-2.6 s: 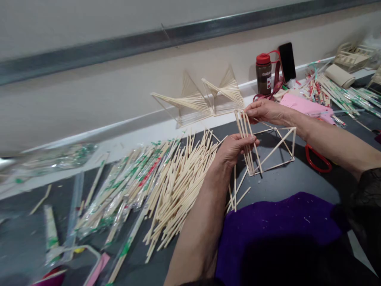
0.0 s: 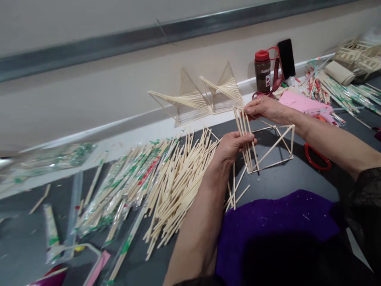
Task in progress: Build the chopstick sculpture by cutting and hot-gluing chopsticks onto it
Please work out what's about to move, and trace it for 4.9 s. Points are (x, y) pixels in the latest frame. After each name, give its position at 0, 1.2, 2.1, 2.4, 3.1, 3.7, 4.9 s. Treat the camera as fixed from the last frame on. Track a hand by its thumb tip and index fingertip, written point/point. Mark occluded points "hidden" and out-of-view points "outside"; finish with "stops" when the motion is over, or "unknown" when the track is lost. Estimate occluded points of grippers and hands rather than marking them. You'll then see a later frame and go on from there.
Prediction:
left hand: (257, 136)/(253, 139) (259, 146)/(256, 140) (256, 164)/(255, 148) (256, 170)/(255, 148) (257, 170)/(256, 149) stops

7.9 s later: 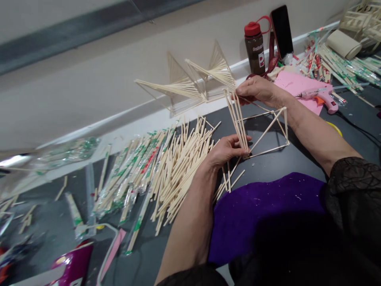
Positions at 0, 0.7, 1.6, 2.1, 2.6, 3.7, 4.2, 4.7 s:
pink hot glue gun: (322, 94) (322, 94) (322, 94) (322, 94) (322, 94) (322, 94) (322, 95) (315, 111)
left hand: (251, 153)/(251, 141) (251, 153)/(251, 141) (251, 153)/(251, 141) (251, 153)/(250, 141) (250, 152)/(252, 140) (254, 147)/(252, 134) stops
right hand: (233, 92)/(236, 99) (234, 95)/(236, 101) (231, 90)/(237, 99) (232, 95)/(236, 99) (240, 57)/(239, 64) (330, 119)/(323, 117) (329, 102)/(329, 100) unknown

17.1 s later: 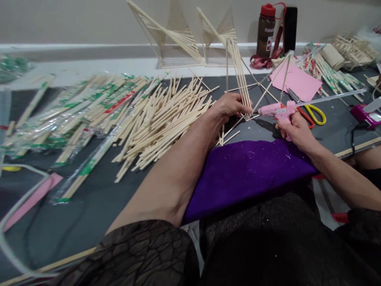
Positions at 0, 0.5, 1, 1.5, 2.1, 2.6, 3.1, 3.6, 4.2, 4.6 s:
pink hot glue gun: (281, 111) (281, 111) (279, 112) (281, 111) (281, 112) (273, 122) (271, 122) (275, 120) (280, 112) (281, 111)
right hand: (275, 121)/(281, 122) (276, 121)/(281, 122) (276, 122)/(281, 124) (276, 122)/(282, 122) (276, 123)/(280, 125) (273, 133)/(268, 120) (272, 132)/(266, 119) (274, 131)/(272, 119) (276, 124)/(281, 125) (278, 123)/(283, 127)

